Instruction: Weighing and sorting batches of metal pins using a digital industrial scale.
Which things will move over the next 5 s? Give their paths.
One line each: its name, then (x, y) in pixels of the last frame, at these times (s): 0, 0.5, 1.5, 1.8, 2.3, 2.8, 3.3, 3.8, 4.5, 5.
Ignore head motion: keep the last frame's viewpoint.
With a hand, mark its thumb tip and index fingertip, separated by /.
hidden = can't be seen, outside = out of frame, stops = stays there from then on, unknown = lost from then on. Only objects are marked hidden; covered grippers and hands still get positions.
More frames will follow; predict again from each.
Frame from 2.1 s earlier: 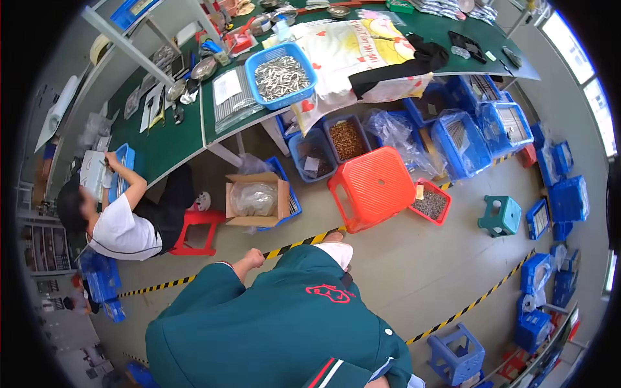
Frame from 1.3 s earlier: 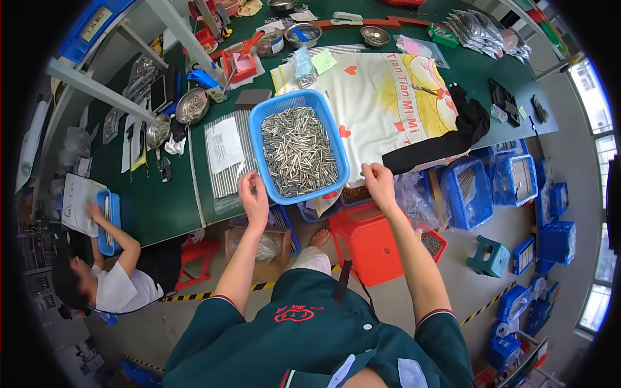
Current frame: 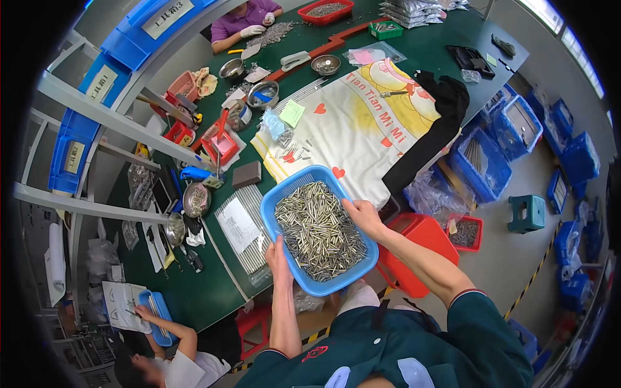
light blue basket of metal pins: (319, 231) (397, 282) (524, 356) (543, 336) (567, 318) (580, 306) (592, 291) (596, 286) hidden hidden
left hand: (276, 239)/(280, 247) (360, 267)/(360, 273) (536, 337)/(532, 338) (553, 317)/(550, 318) (573, 300)/(572, 300) (585, 290)/(583, 291) (595, 277)/(594, 277) (600, 273)/(599, 273) unknown
right hand: (342, 203)/(348, 216) (423, 285)/(418, 288) (513, 370)/(509, 374) (534, 349)/(530, 352) (562, 331)/(559, 333) (577, 317)/(575, 319) (588, 302)/(587, 304) (592, 295)/(591, 297) unknown

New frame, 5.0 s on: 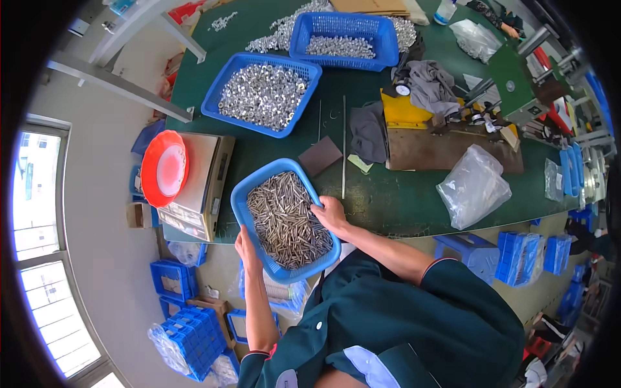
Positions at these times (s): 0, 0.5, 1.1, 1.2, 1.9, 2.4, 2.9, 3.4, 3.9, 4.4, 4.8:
light blue basket of metal pins: (285, 220) (282, 207) stops
red plastic bowl: (165, 169) (165, 169) (165, 169) (165, 169) (163, 169) (156, 168) (204, 147) (366, 157) (334, 152) (338, 146) (343, 149)
light gray cloth: (430, 85) (430, 85) (430, 85) (427, 81) (441, 81) (469, 74) (447, 117) (365, 167) (368, 178) (349, 204) (342, 206)
left hand: (239, 226)/(248, 236) (242, 211)/(251, 224) (154, 215)/(159, 214) (152, 209)/(158, 210) (162, 203)/(165, 202) (158, 197)/(162, 194) (215, 186)/(214, 170) (348, 196)/(324, 163) (316, 194)/(304, 159) (309, 165)/(312, 151) (312, 171)/(306, 154)
right hand: (309, 207)/(318, 212) (309, 192)/(319, 199) (417, 107)/(424, 106) (421, 95)/(430, 90) (475, 51)/(467, 53) (519, 49)/(522, 45) (481, 104)/(522, 97) (348, 154)/(341, 137) (363, 170)/(369, 157) (354, 200)/(341, 184) (346, 205)/(331, 184)

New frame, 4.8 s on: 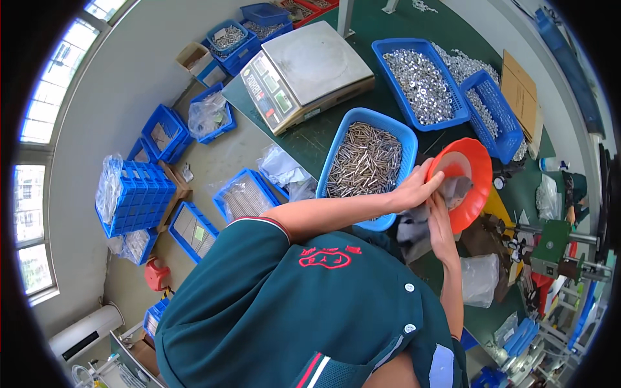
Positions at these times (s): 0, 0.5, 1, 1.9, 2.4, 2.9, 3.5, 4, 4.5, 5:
red plastic bowl: (459, 184) (468, 189) (438, 188) (407, 143) (369, 97) (314, 47) stops
light gray cloth: (427, 215) (448, 207) (489, 235) (518, 217) (506, 217) stops
left hand: (439, 177)/(435, 161) (438, 172)/(440, 161) (407, 159)/(408, 162) (355, 133)/(367, 137) (318, 104)/(332, 104) (286, 51)/(293, 53) (269, 122)/(261, 121) (290, 174)/(292, 173) (309, 161)/(305, 151) (276, 137)/(267, 120)
right hand: (428, 217)/(429, 195) (421, 210)/(435, 181) (528, 244)/(530, 238) (524, 234)/(533, 246) (467, 216)/(475, 213) (455, 229)/(461, 225) (444, 213)/(447, 209) (367, 164)/(381, 144) (355, 167)/(363, 150) (356, 167)/(363, 151)

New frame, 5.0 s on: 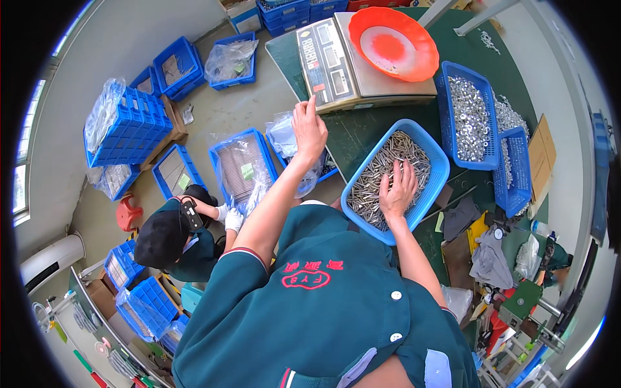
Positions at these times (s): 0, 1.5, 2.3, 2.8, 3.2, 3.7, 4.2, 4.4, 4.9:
handful of metal pins: hidden hidden hidden hidden hidden hidden hidden (405, 168) (410, 190)
left hand: (313, 118)/(311, 96) (310, 112)/(315, 88) (302, 103)/(307, 82) (300, 95)/(305, 75) (299, 96)/(304, 75) (299, 115)/(300, 97) (311, 137)/(317, 120) (326, 144)/(335, 131) (391, 162)/(404, 172)

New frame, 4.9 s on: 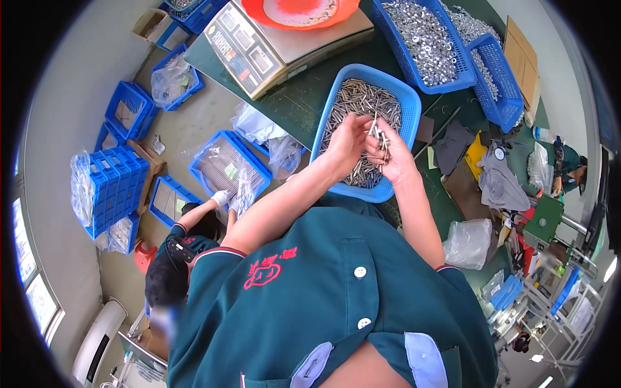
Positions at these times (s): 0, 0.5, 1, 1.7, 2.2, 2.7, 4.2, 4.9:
handful of metal pins: (379, 138) (403, 145) (392, 155) (385, 157) (379, 158) (373, 158) (375, 148) (370, 155)
small bunch of metal pins: hidden (367, 128) (351, 121) hidden hidden hidden (323, 120) hidden
left hand: (350, 115)/(369, 120) (357, 111)/(381, 109) (348, 108)/(368, 98) (297, 112)/(297, 99) (309, 90)/(304, 67) (301, 109)/(300, 77) (289, 94)/(310, 91) (349, 125)/(350, 134)
right hand: (379, 121)/(367, 128) (402, 120)/(398, 134) (389, 133)/(379, 137) (383, 139)/(375, 143) (376, 140)/(368, 144) (373, 139)/(363, 142) (373, 134)/(363, 139) (372, 136)/(358, 140)

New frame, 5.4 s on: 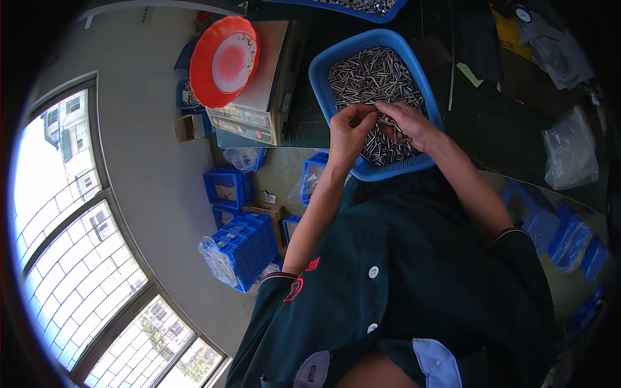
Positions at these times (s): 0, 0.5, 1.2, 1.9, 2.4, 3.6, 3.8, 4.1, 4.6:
handful of metal pins: (390, 124) (394, 126) (400, 123) (393, 123) (398, 119) (409, 116) stops
small bunch of metal pins: hidden (337, 116) (265, 89) (216, 58) stops
left hand: (373, 113)/(373, 109) (324, 108)/(332, 102) (245, 94)/(261, 69) (308, 85)/(334, 74) (344, 97)/(365, 84) (338, 97)/(357, 76) (341, 105)/(357, 77) (350, 109)/(358, 77) (351, 107)/(366, 80)
right hand: (377, 100)/(372, 114) (378, 101)/(373, 121) (388, 102)/(381, 115) (379, 99)/(370, 114) (381, 97)/(376, 103) (395, 98)/(381, 101) (395, 98)/(381, 102) (393, 99)/(379, 102) (392, 97)/(397, 109)

